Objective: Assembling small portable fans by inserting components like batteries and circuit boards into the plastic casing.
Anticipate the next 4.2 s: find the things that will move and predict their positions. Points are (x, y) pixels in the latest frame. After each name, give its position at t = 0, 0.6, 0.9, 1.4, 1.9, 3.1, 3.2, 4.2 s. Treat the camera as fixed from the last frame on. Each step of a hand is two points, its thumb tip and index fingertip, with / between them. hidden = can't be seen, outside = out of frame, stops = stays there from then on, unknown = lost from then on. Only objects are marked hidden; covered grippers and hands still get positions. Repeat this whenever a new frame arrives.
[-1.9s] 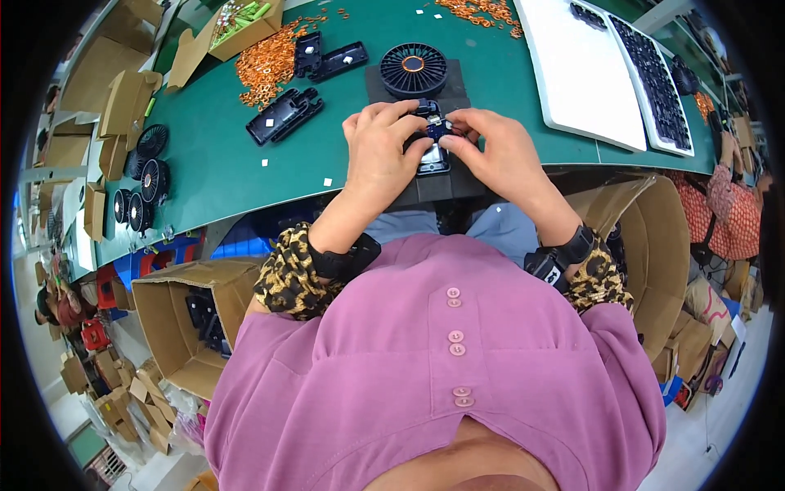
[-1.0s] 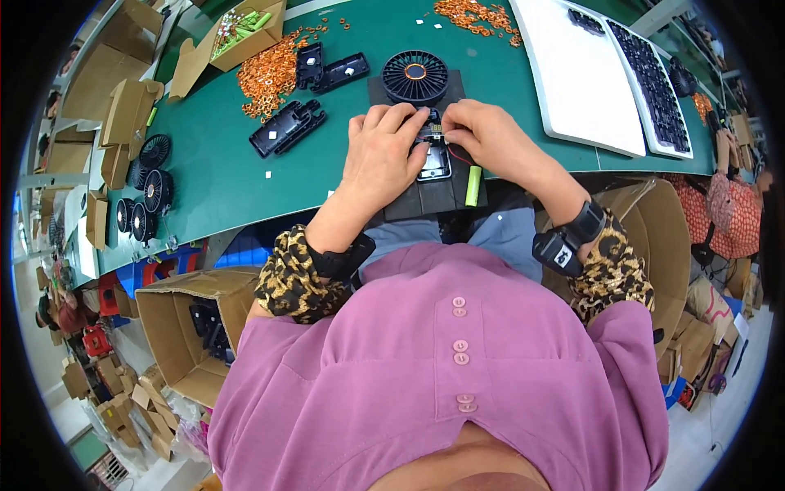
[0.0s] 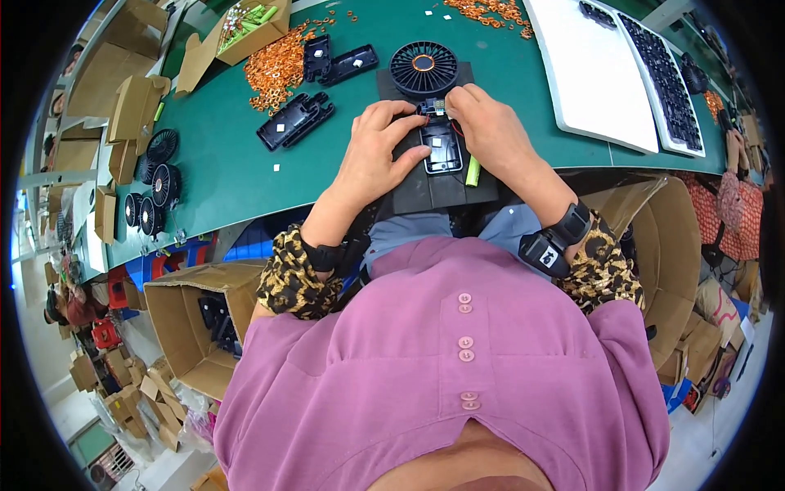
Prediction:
left hand: (420, 149)/(419, 121) (420, 151)/(413, 126) (421, 151)/(414, 127) (420, 120)/(431, 109) (411, 124)/(434, 117) (414, 128)/(436, 119) (414, 127)/(435, 119) (408, 122)/(419, 88)
right hand: (455, 111)/(457, 107) (452, 116)/(450, 110) (453, 118)/(450, 111) (455, 114)/(449, 107) (491, 118)/(481, 104) (450, 136)/(442, 110) (450, 135)/(442, 110) (462, 123)/(453, 98)

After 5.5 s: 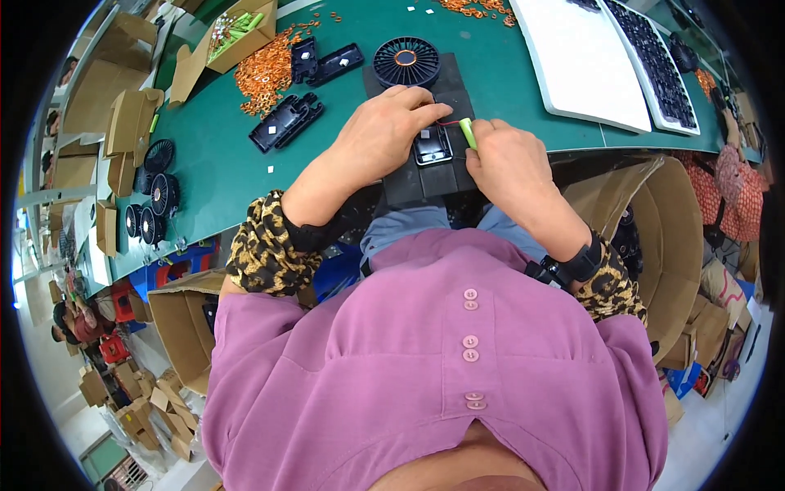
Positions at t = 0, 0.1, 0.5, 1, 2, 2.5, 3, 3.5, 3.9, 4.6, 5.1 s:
green battery with wired circuit board: (470, 134) (468, 134) (459, 121) (455, 124) (430, 132) (426, 142) (425, 134) stops
left hand: (418, 120)/(445, 108) (419, 121)/(446, 110) (418, 121)/(446, 107) (418, 129)/(426, 116) (409, 123)/(417, 113) (411, 120)/(416, 114) (397, 124)/(414, 113) (386, 140)/(407, 129) (394, 149)/(414, 129) (374, 51)/(377, 48) (445, 20)/(450, 15)
right hand: (478, 150)/(483, 139) (477, 148)/(477, 133) (481, 138)/(480, 124) (468, 138)/(463, 115) (435, 156)/(436, 129) (436, 158)/(428, 132) (433, 157)/(426, 130) (431, 153)/(425, 127) (429, 154)/(427, 129) (480, 31)/(482, 26) (468, 22)/(470, 20)

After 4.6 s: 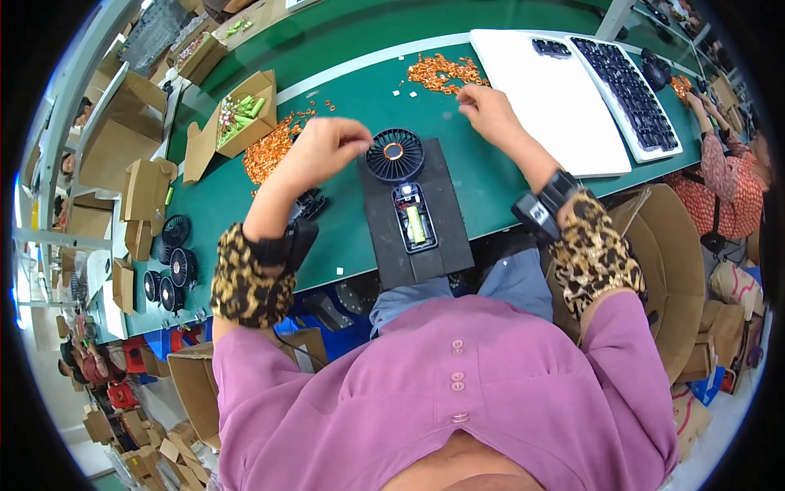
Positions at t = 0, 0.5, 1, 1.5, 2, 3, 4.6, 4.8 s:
left hand: (364, 147)/(366, 143) (426, 98)/(431, 92) (431, 91)/(431, 92) (368, 186)/(364, 178) (378, 228)/(374, 225) (381, 229)/(377, 226) (393, 201)/(388, 193) (393, 203)/(389, 198)
right hand: (459, 108)/(460, 101) (448, 97)/(449, 94) (470, 142)/(468, 141) (460, 171)/(463, 170) (431, 183)/(436, 182) stops

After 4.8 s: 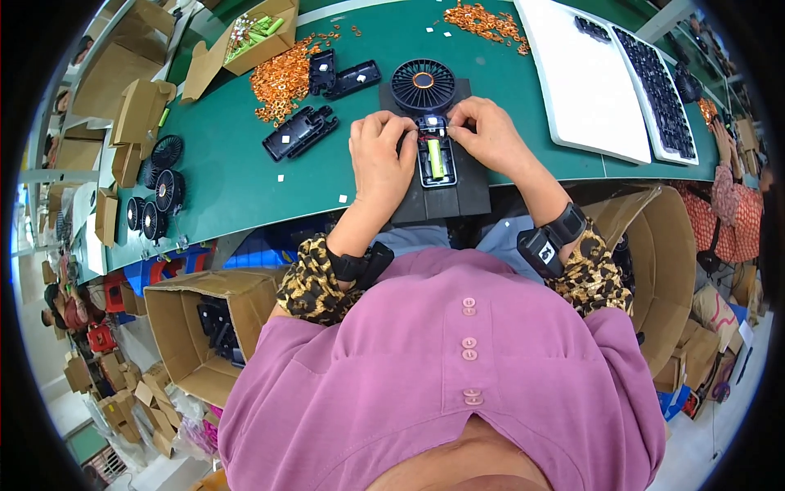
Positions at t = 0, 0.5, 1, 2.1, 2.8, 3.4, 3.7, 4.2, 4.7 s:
dark blue handle cover: (592, 29) (592, 29) (592, 29) (482, 100) (423, 189) (433, 192) (454, 219) (457, 147) (441, 148)
left hand: (412, 136)/(410, 130) (408, 138)/(411, 122) (371, 136)/(374, 129) (361, 115)/(371, 110) (397, 155)/(397, 158) (404, 154)/(405, 154) (424, 164)/(424, 161) (394, 158)/(393, 145) (387, 157)/(390, 148)
right hand: (453, 130)/(461, 127) (472, 134)/(458, 120) (584, 56)/(585, 50) (505, 133)/(510, 129) (588, 155)/(604, 117) (627, 125)/(633, 114) (473, 204)/(456, 204) (456, 179)/(461, 128) (435, 162)/(451, 121)

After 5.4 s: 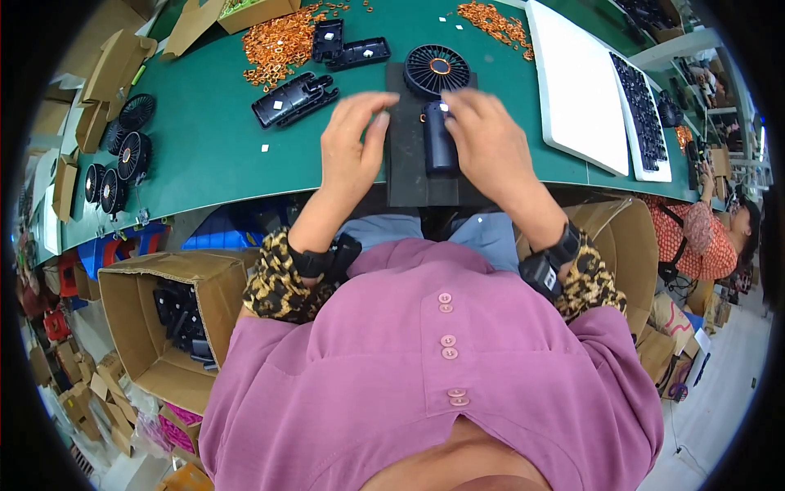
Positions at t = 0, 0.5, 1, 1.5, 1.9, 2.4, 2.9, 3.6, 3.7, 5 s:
dark blue handheld fan: (437, 95) (437, 95) (423, 98) (472, 8) outside outside stops
dark blue handle cover: (440, 139) (433, 139) (427, 139) (436, 10) outside outside stops
white foam tray: (581, 93) (581, 93) (581, 93) (581, 93) (581, 93) (582, 86) (590, 62) outside stops
left hand: (388, 117)/(397, 102) (468, 122)/(474, 95) (429, 178)/(439, 112) (429, 227)/(447, 167) (435, 191)/(444, 146) (429, 168)/(431, 136) (374, 136)/(373, 110) (396, 156)/(386, 113) (398, 146)/(387, 103) unknown
right hand: (448, 125)/(448, 101) (405, 96)/(396, 67) (410, 59)/(421, 54) (515, 4)/(505, 4) outside (543, 153)/(556, 142) (578, 136)/(590, 124) outside outside (581, 31)/(578, 22)

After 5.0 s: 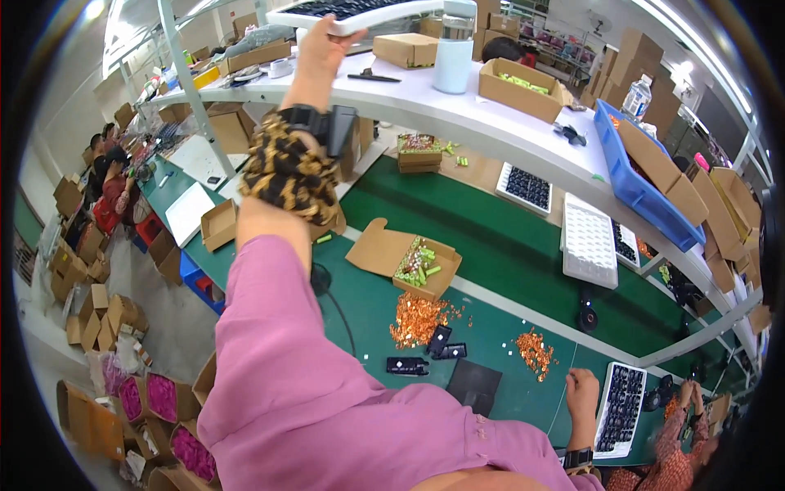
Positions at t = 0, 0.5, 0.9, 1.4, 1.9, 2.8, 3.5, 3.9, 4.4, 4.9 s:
foam tray of dark blue covers: (356, 11) (251, 228) (404, 354) (509, 359) (572, 389) (573, 404) (566, 368) stops
dark blue handle cover: (318, 74) (318, 74) (318, 74) (318, 74) (318, 74) (342, 64) (455, 286) (455, 292) (454, 294) (466, 287)
left hand: (330, 16)/(335, 14) (151, 331)/(162, 315) (293, 419)/(305, 389) (404, 332)/(417, 328) (313, 117)/(305, 110) (338, 70)/(341, 70) (429, 316)/(444, 309) (431, 320)/(446, 311) (430, 321)/(448, 311) (439, 295)/(443, 268)
right hand: (569, 379)/(571, 373) (535, 346)/(536, 338) (521, 298)/(504, 291) (571, 353)/(557, 348) (583, 428)/(579, 423) (593, 446)/(594, 446) (472, 295)/(456, 287) (476, 298)/(452, 294) (474, 302)/(453, 299) (467, 313)/(483, 282)

